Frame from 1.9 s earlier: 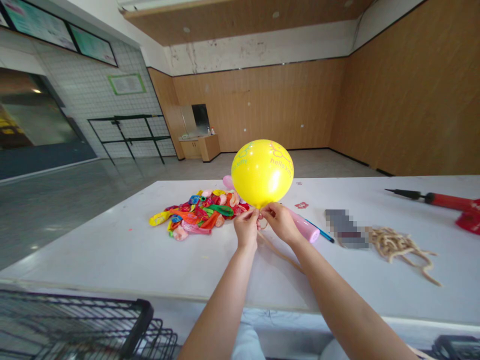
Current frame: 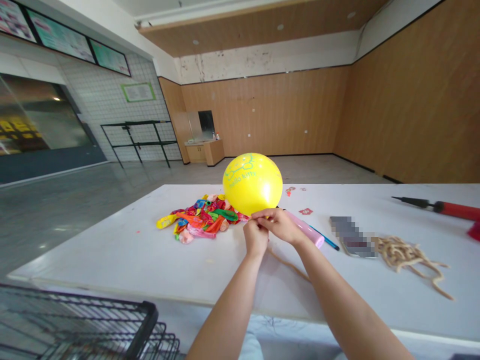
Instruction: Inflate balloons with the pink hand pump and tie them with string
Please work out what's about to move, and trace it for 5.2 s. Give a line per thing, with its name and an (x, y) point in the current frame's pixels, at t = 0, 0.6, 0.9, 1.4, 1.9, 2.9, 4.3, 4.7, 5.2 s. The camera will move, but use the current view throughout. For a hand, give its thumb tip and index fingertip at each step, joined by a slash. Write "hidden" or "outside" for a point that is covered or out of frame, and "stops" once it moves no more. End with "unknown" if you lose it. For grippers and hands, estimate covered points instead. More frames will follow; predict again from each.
inflated yellow balloon: (265, 178) (258, 179) (259, 176) (257, 181) (260, 180) (259, 182) (256, 182) (254, 182) (245, 181)
long beige string: (285, 263) (276, 251) (279, 252) (280, 257) (283, 256) (285, 264) (277, 262) stops

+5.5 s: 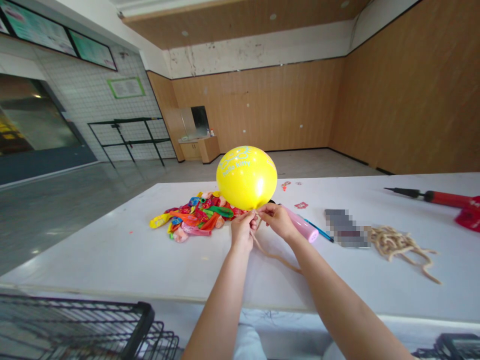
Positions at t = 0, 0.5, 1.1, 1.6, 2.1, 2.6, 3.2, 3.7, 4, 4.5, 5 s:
inflated yellow balloon: (247, 178) (257, 172) (252, 177) (250, 177) (248, 177) (249, 179) (249, 178) (252, 177) (252, 177) (251, 177) (242, 177)
right hand: (259, 214)/(257, 215) (261, 210)/(261, 213) (261, 214)/(262, 217) (254, 198)/(256, 205) (244, 206)/(240, 207) (262, 210)/(263, 214) (255, 217)/(257, 214) (258, 216)/(262, 220) (257, 213)/(262, 219) (260, 210)/(260, 213) (260, 211)/(259, 215)

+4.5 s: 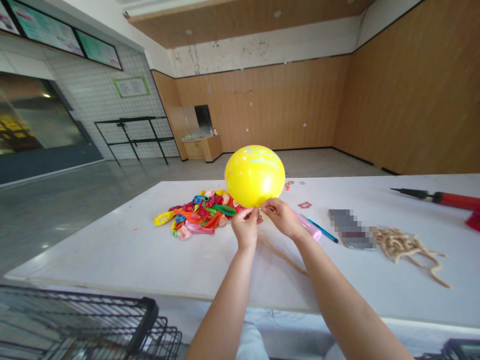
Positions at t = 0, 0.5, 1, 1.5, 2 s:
inflated yellow balloon: (254, 176) (246, 176) (241, 176) (257, 173) (255, 175)
right hand: (263, 209)/(263, 212) (263, 210)/(262, 214) (261, 206)/(265, 212) (254, 194)/(261, 202) (267, 198)/(267, 205)

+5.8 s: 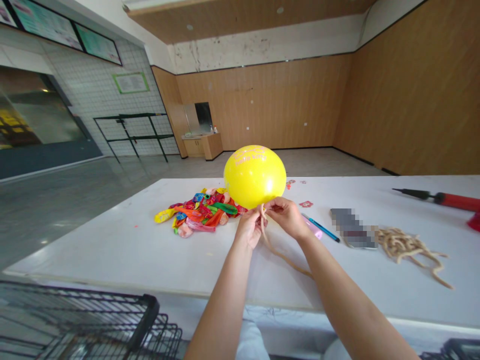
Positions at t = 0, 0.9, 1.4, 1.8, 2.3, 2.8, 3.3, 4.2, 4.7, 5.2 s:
long beige string: (279, 254) (286, 251) (288, 250) (291, 247) (290, 248) (292, 244) (289, 245) (291, 244) (292, 240) (290, 237)
right hand: (264, 212)/(263, 210) (269, 207)/(272, 209) (270, 209)/(271, 207) (272, 205)/(271, 207) (270, 213)/(271, 209) (277, 207)/(272, 207) (273, 208)/(270, 209) (269, 208)/(268, 210) stops

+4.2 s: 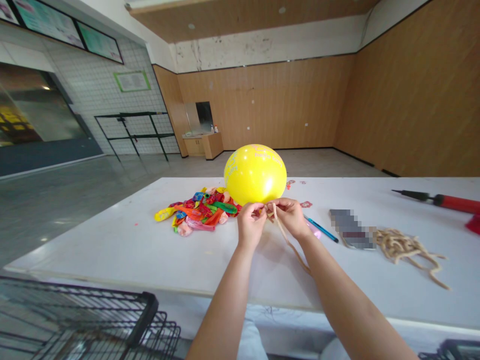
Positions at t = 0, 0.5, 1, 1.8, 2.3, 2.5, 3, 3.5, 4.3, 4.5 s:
long beige string: (289, 243) (291, 240) (288, 236) (289, 237) (273, 209) (273, 208) (273, 206) (272, 205) (272, 205) (269, 208)
left hand: (266, 209)/(266, 208) (266, 210)/(265, 208) (266, 209)/(267, 209) (262, 205)/(260, 206) (262, 205)/(257, 207) (259, 205)/(255, 207) (263, 208)/(264, 204) (255, 206)/(258, 208) stops

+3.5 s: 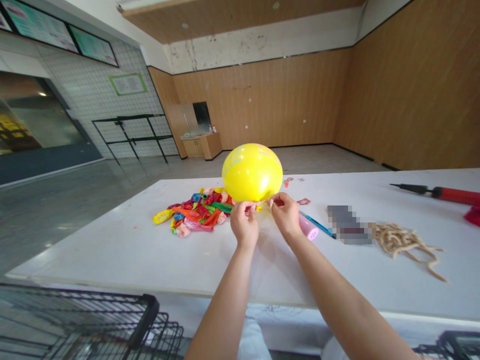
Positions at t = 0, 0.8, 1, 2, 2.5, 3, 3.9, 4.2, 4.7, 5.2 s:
long beige string: (269, 204) (269, 204) (266, 207) (293, 261) (292, 259) (276, 247) (279, 248) (281, 249) (283, 251) (292, 260)
blue craft knife: (321, 227) (321, 227) (321, 227) (320, 226) (310, 191) (263, 216) (271, 209) (273, 210) (284, 199) (308, 199)
left hand: (252, 206)/(255, 207) (254, 205)/(255, 205) (256, 206)/(255, 204) (251, 206)/(257, 209) (248, 203)/(253, 205) (253, 203)/(252, 205) (265, 205)/(261, 209) (265, 205)/(263, 208) (264, 206)/(262, 207) (269, 212)/(268, 211)
right hand: (269, 202)/(270, 203) (268, 202)/(268, 202) (266, 205)/(265, 207) (313, 215)/(309, 213) (312, 197)/(309, 199) (267, 218)/(267, 220) (271, 211)/(268, 210) (272, 211)/(270, 210) (285, 203)/(283, 203) (308, 202)/(307, 203)

